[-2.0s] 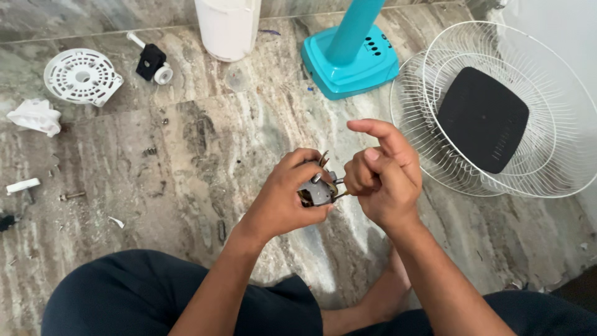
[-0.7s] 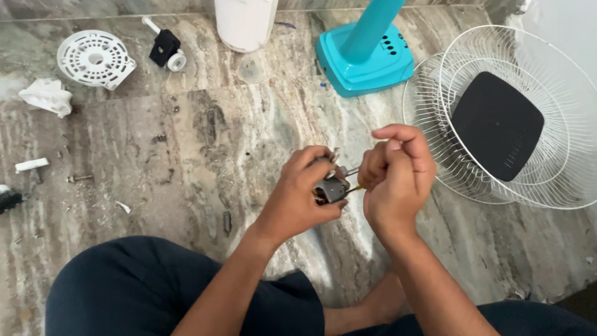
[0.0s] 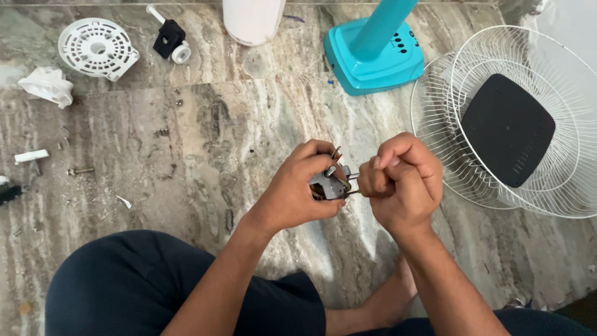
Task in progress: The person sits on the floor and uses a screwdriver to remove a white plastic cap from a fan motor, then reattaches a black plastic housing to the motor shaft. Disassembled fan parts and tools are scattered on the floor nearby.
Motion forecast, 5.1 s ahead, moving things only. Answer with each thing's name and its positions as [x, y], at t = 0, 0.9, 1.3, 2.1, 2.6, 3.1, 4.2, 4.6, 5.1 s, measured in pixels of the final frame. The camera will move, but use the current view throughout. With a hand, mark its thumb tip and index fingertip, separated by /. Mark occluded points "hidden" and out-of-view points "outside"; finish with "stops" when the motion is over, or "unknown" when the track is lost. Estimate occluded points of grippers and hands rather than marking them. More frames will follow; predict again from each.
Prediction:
grey metal fan motor: [329, 182] [333, 183] [323, 185] [340, 187] [325, 176] [329, 176] [332, 182] [330, 178] [338, 183]
yellow-handled screwdriver: [369, 189] [371, 185] [361, 193] [378, 182] [386, 181] [386, 218] [398, 177] [389, 176] [385, 173]
left hand: [340, 206]/[339, 180] [344, 202]/[342, 175] [333, 207]/[335, 179] [357, 206]/[346, 178] [337, 189]/[323, 174] [343, 188]/[336, 153] [344, 200]/[331, 160] [348, 195]/[330, 159] [353, 200]/[339, 161]
right hand: [390, 165]/[383, 167] [401, 152]/[393, 154] [387, 173]/[379, 174] [401, 148]/[393, 142] [406, 144]/[401, 134] [345, 178]/[339, 172] [407, 131]/[397, 138] [462, 143]/[417, 171] [463, 138]/[419, 164]

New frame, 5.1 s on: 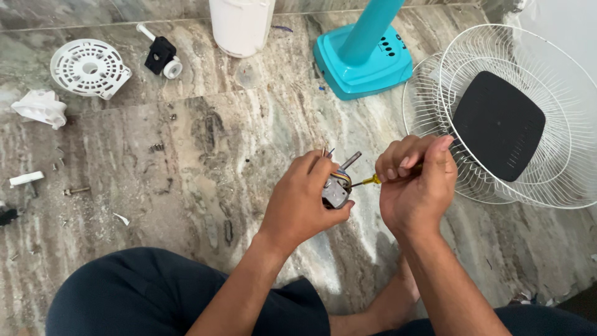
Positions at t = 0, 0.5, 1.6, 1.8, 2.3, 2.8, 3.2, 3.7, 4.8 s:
grey metal fan motor: [334, 189] [334, 188] [332, 188] [327, 190] [335, 187] [334, 189] [341, 186] [333, 189] [309, 177]
yellow-handled screwdriver: [380, 177] [377, 178] [369, 187] [366, 192] [370, 181] [368, 189] [366, 182] [364, 189] hidden
left hand: [350, 205]/[334, 167] [351, 205]/[334, 168] [346, 208]/[335, 174] [338, 212]/[332, 179] [350, 204]/[336, 173] [343, 209]/[338, 173] [356, 202]/[340, 166] [341, 208]/[333, 175] [331, 185]/[307, 165]
right hand: [453, 139]/[412, 167] [443, 137]/[406, 169] [419, 157]/[390, 179] [415, 159]/[389, 183] [436, 147]/[401, 172] [422, 151]/[396, 178] [416, 159]/[389, 178] [421, 160]/[395, 183] [337, 177]/[342, 169]

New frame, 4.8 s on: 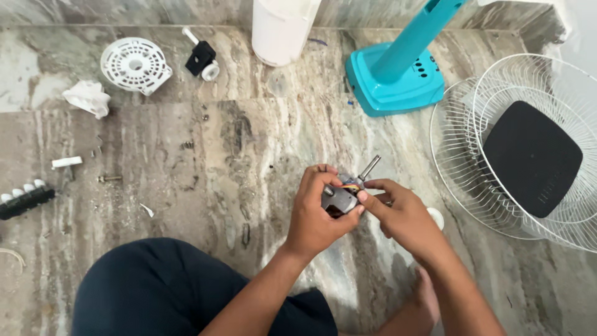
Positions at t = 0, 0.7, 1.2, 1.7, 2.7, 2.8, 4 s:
grey metal fan motor: [340, 197] [324, 194] outside outside outside outside [431, 319]
yellow-handled screwdriver: hidden [361, 210] hidden hidden hidden hidden [463, 308]
black plastic gear housing with white knob: [201, 58] [201, 58] [201, 58] [201, 58] [404, 188] [415, 199] [387, 229]
left hand: [358, 205]/[337, 184] [346, 184]/[298, 152] [261, 130]/[222, 105] [268, 157]/[253, 142] [374, 211]/[351, 190] [393, 223]/[367, 191] [364, 223]/[330, 211]
right hand: [363, 197]/[367, 189] [355, 185]/[365, 170] [281, 145]/[290, 137] [279, 123]/[298, 84] [430, 245]/[440, 192] [440, 257]/[447, 206] [409, 265]/[414, 251]

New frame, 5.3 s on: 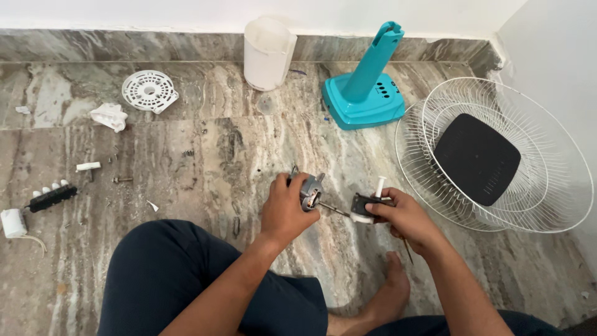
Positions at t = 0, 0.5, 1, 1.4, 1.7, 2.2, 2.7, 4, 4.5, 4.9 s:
grey metal fan motor: [306, 191] [323, 185] [333, 185] [344, 189] [333, 188] [336, 193] [342, 192] [330, 194] [328, 191] [332, 188]
yellow-handled screwdriver: [405, 243] [373, 229] [361, 230] [361, 229] [358, 230] [365, 227] [388, 198] hidden hidden [392, 221]
black plastic gear housing with white knob: [368, 206] [354, 196] [363, 195] [367, 198] [360, 197] [363, 195] [374, 179] [342, 192] [341, 190] [372, 178]
left hand: [313, 211]/[307, 177] [313, 202]/[334, 178] [317, 214]/[346, 203] [345, 214]/[337, 176] [336, 203]/[324, 176] [339, 212]/[335, 189] [344, 217]/[336, 169] [343, 216]/[332, 158] [341, 217]/[328, 157] [346, 217]/[325, 156]
right hand: [368, 206]/[371, 201] [364, 191]/[354, 197] [375, 190]/[356, 195] [379, 194]/[361, 197] [372, 192]/[355, 195] [372, 187]/[358, 194] [361, 189]/[370, 169] [334, 208]/[343, 181] [335, 218]/[344, 174] [381, 179]/[381, 167]

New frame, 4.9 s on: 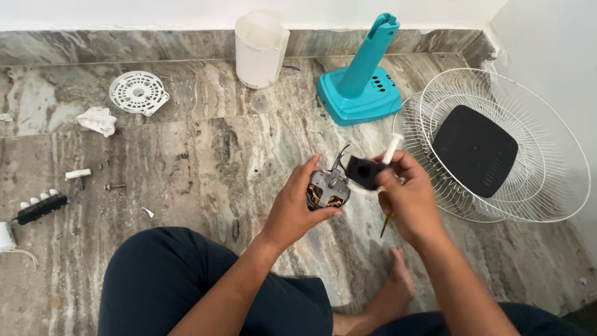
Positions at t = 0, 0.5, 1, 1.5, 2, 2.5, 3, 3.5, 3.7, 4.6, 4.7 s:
yellow-handled screwdriver: [389, 216] [389, 215] [386, 218] [382, 215] [376, 213] [383, 213] [390, 217] [389, 214] hidden hidden hidden
black plastic gear housing with white knob: [367, 173] [384, 174] [374, 183] [376, 183] [377, 184] [382, 182] [374, 177] [369, 164] [345, 174] [335, 179] [335, 179]
right hand: [376, 174]/[375, 161] [418, 149]/[378, 164] [390, 166]/[374, 166] [376, 188]/[375, 162] [378, 195]/[369, 167] [390, 186]/[377, 156] [373, 177]/[373, 159] [369, 171]/[378, 152] [346, 190]/[358, 166] [340, 201]/[354, 158] [341, 198]/[349, 158]

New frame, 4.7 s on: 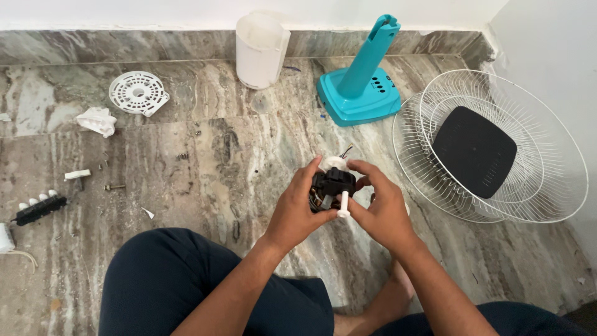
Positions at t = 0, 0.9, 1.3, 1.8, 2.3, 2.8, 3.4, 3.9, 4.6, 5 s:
yellow-handled screwdriver: hidden [394, 216] [392, 216] [390, 219] [386, 223] hidden hidden hidden [393, 230] [393, 232]
black plastic gear housing with white knob: [336, 182] [378, 162] [373, 165] [372, 168] [363, 169] [348, 180] [337, 187] [331, 185] [352, 184] [352, 187]
left hand: [339, 214]/[319, 155] [343, 216]/[318, 156] [343, 216]/[317, 156] [343, 216]/[318, 156] [344, 215]/[318, 155] [342, 215]/[319, 155] [340, 215]/[331, 164] [338, 209]/[320, 159] [339, 213]/[329, 165] [337, 212]/[332, 170]
right hand: [341, 201]/[350, 162] [398, 160]/[375, 162] [391, 159]/[368, 164] [393, 159]/[362, 172] [361, 183]/[365, 164] [352, 198]/[358, 168] [344, 209]/[349, 173] [341, 206]/[348, 174] [359, 195]/[354, 174] [360, 199]/[355, 178]

